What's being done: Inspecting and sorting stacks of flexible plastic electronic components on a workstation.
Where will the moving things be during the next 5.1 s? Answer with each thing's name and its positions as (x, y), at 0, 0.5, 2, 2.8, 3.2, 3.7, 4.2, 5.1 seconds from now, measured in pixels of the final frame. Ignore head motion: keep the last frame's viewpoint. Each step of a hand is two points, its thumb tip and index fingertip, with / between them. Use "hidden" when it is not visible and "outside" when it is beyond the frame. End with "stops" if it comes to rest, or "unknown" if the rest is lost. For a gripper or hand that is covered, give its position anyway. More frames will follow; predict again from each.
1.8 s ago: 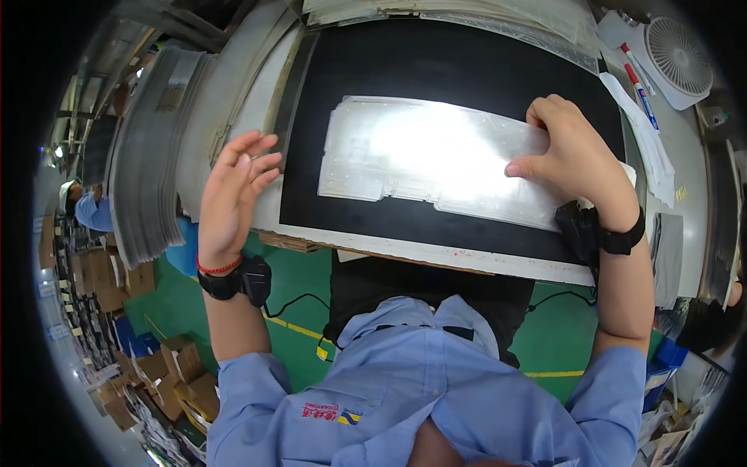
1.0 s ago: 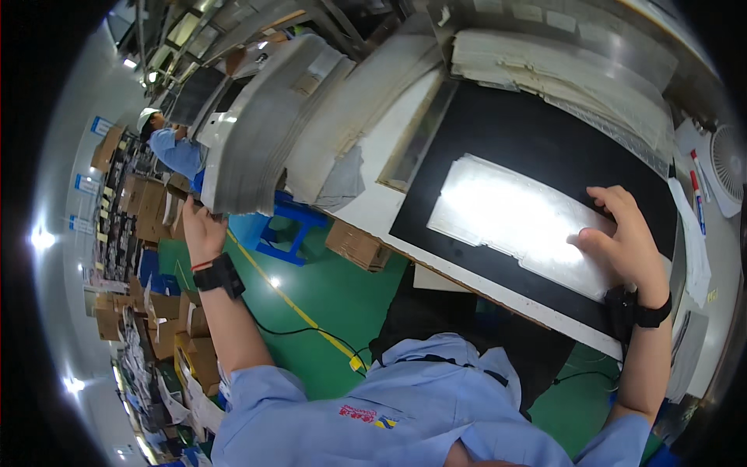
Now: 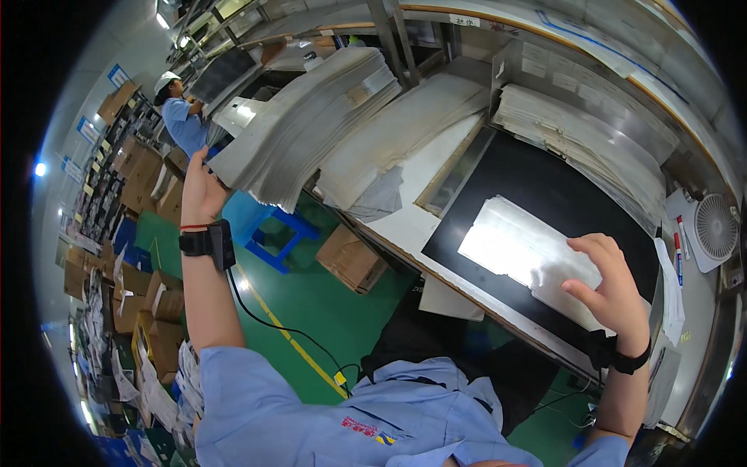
thick stack of membrane sheets: (294, 107) (293, 107) (340, 39) (551, 108) (619, 116) (578, 250) (566, 272) (564, 268)
glossy clear membrane sheet: hidden hidden (269, 149) (303, 119) (310, 125) (405, 77) (651, 209) (583, 247)
left hand: (206, 145)/(226, 148) (210, 139)/(228, 138) (306, 138)/(329, 131) (297, 121)/(317, 124) (292, 122)/(310, 121) (297, 55)/(299, 57) (616, 148)/(613, 140) (553, 182)/(549, 176)
right hand: (565, 289)/(576, 248) (501, 298)/(505, 251) outside unknown

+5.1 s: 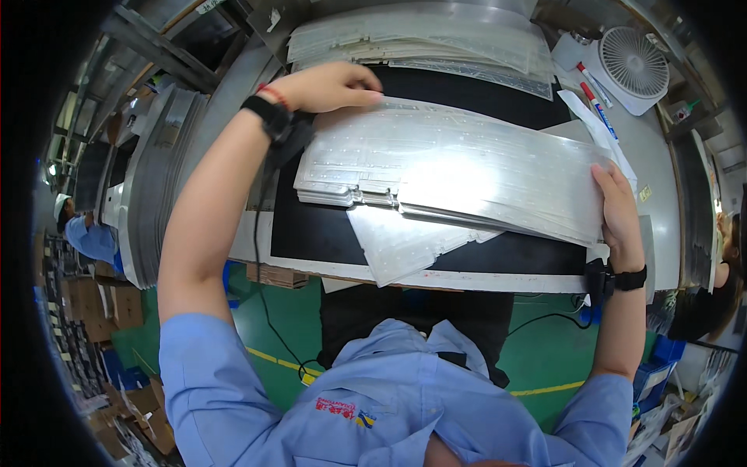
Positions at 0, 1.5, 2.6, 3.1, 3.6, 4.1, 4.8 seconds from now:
thick stack of membrane sheets: (449, 181) (404, 190) (404, 190) (404, 190) (405, 191) (406, 222) (406, 222)
glossy clear membrane sheet: (455, 149) (416, 160) (414, 102) (474, 75) stops
thin bundle of membrane sheets: hidden hidden hidden hidden (405, 165) (409, 148) (413, 144)
left hand: (379, 99)/(379, 92) (325, 111)/(341, 91) (305, 90)/(317, 89) (280, 80)/(288, 75) (332, 124)/(343, 111) (330, 93)/(344, 75) (327, 98)/(345, 78)
right hand: (596, 168)/(585, 157) (459, 147)/(466, 129) (475, 127)/(472, 96) (462, 172)/(469, 135) (467, 219)/(455, 124) (472, 148)/(490, 124) (481, 146)/(485, 113)

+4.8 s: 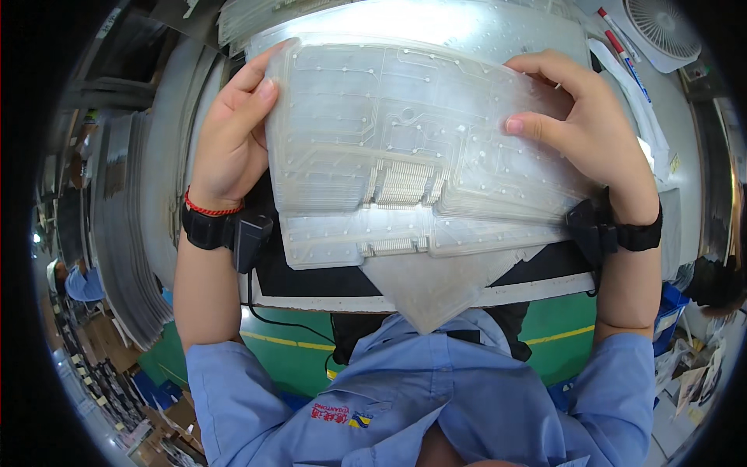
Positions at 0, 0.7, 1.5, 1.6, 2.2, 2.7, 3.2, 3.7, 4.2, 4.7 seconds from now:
thin bundle of membrane sheets: (414, 128) (432, 119) (432, 119) (434, 112) (424, 105) (429, 101) (432, 106) (429, 106) (429, 104) (432, 98)
left hand: (272, 84)/(295, 46) (270, 88)/(285, 52) (263, 107)/(288, 66) (263, 103)/(284, 63) (264, 91)/(286, 55) (265, 84)/(291, 60) (246, 93)/(276, 56) (257, 91)/(278, 54) (259, 90)/(278, 57) (266, 90)/(281, 57)
right hand: (513, 124)/(513, 74) (521, 109)/(526, 76) (508, 117)/(523, 81) (509, 114)/(527, 82) (513, 107)/(518, 64) (515, 106)/(523, 65) (519, 101)/(551, 79) (517, 104)/(556, 84) (521, 103)/(549, 75) (522, 93)/(545, 60)

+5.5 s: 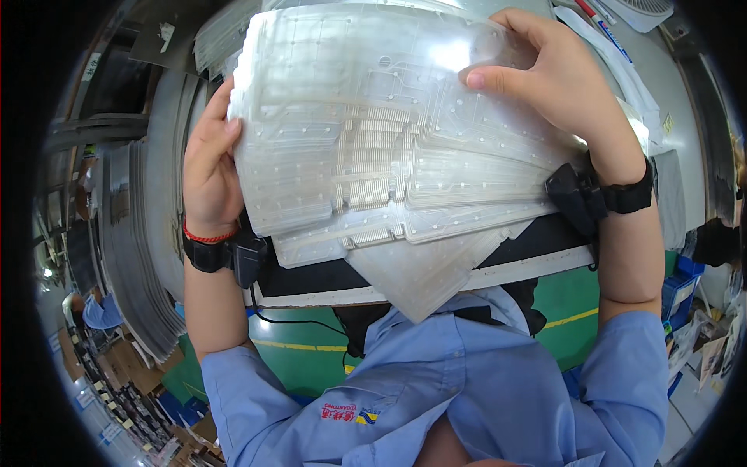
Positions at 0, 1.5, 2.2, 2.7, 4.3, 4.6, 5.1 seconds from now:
thin bundle of membrane sheets: (389, 96) (389, 100) (391, 93) (394, 88) (398, 72) (391, 77) (387, 83)
left hand: (229, 109)/(253, 73) (225, 115)/(246, 74) (233, 106)/(256, 75) (232, 107)/(251, 76) (232, 104)/(247, 72) (223, 114)/(240, 76) (221, 115)/(239, 78)
right hand: (477, 80)/(498, 44) (481, 84)/(496, 43) (482, 80)/(501, 35) (488, 73)/(505, 36) (487, 67)/(516, 35) (483, 71)/(503, 29) (477, 79)/(499, 32)

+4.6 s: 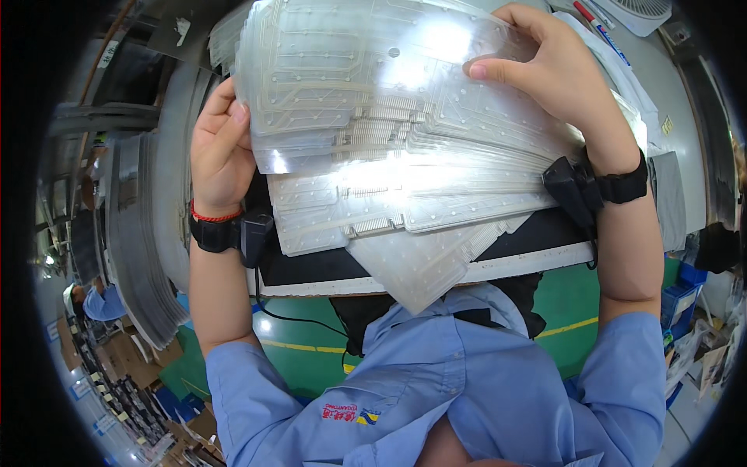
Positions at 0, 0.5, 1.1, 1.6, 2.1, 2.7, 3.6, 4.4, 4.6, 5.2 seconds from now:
thin bundle of membrane sheets: (394, 76) (390, 81) (389, 99) (389, 95) (392, 98) (395, 90) (396, 89) (402, 90) (403, 90) (397, 104)
left hand: (236, 105)/(253, 71) (234, 106)/(252, 74) (250, 106)/(272, 81) (250, 112)/(271, 78) (241, 103)/(266, 72) (244, 100)/(266, 69) (247, 99)/(267, 70) (234, 100)/(257, 72) (234, 101)/(257, 71) (247, 100)/(273, 78)
right hand: (480, 71)/(499, 32) (474, 78)/(495, 34) (472, 83)/(484, 43) (480, 82)/(498, 46) (480, 87)/(493, 46) (484, 79)/(498, 45) (486, 74)/(498, 45) (492, 81)/(499, 47) (491, 82)/(496, 47) (482, 91)/(488, 56)

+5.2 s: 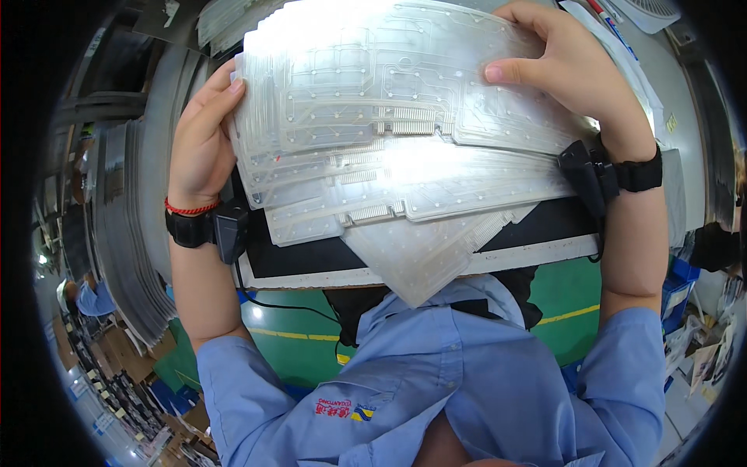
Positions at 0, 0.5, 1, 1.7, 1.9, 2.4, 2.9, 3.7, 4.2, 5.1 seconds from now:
thin bundle of membrane sheets: (399, 82) (398, 83) (394, 91) (402, 81) (405, 74) (397, 90) (389, 82) (403, 56) (404, 57) (420, 29)
left hand: (236, 79)/(265, 55) (216, 88)/(247, 53) (212, 96)/(246, 59) (213, 80)/(248, 46) (229, 80)/(262, 48) (238, 79)/(266, 54) (238, 84)/(257, 47) (245, 72)/(276, 49) (246, 71)/(273, 44) (254, 70)/(260, 41)
right hand: (493, 72)/(499, 36) (493, 74)/(497, 40) (490, 79)/(491, 43) (494, 76)/(497, 39) (494, 71)/(501, 34) (488, 85)/(490, 48) (486, 72)/(498, 38) (493, 53)/(503, 23) (492, 52)/(506, 26) (533, 54)/(547, 13)

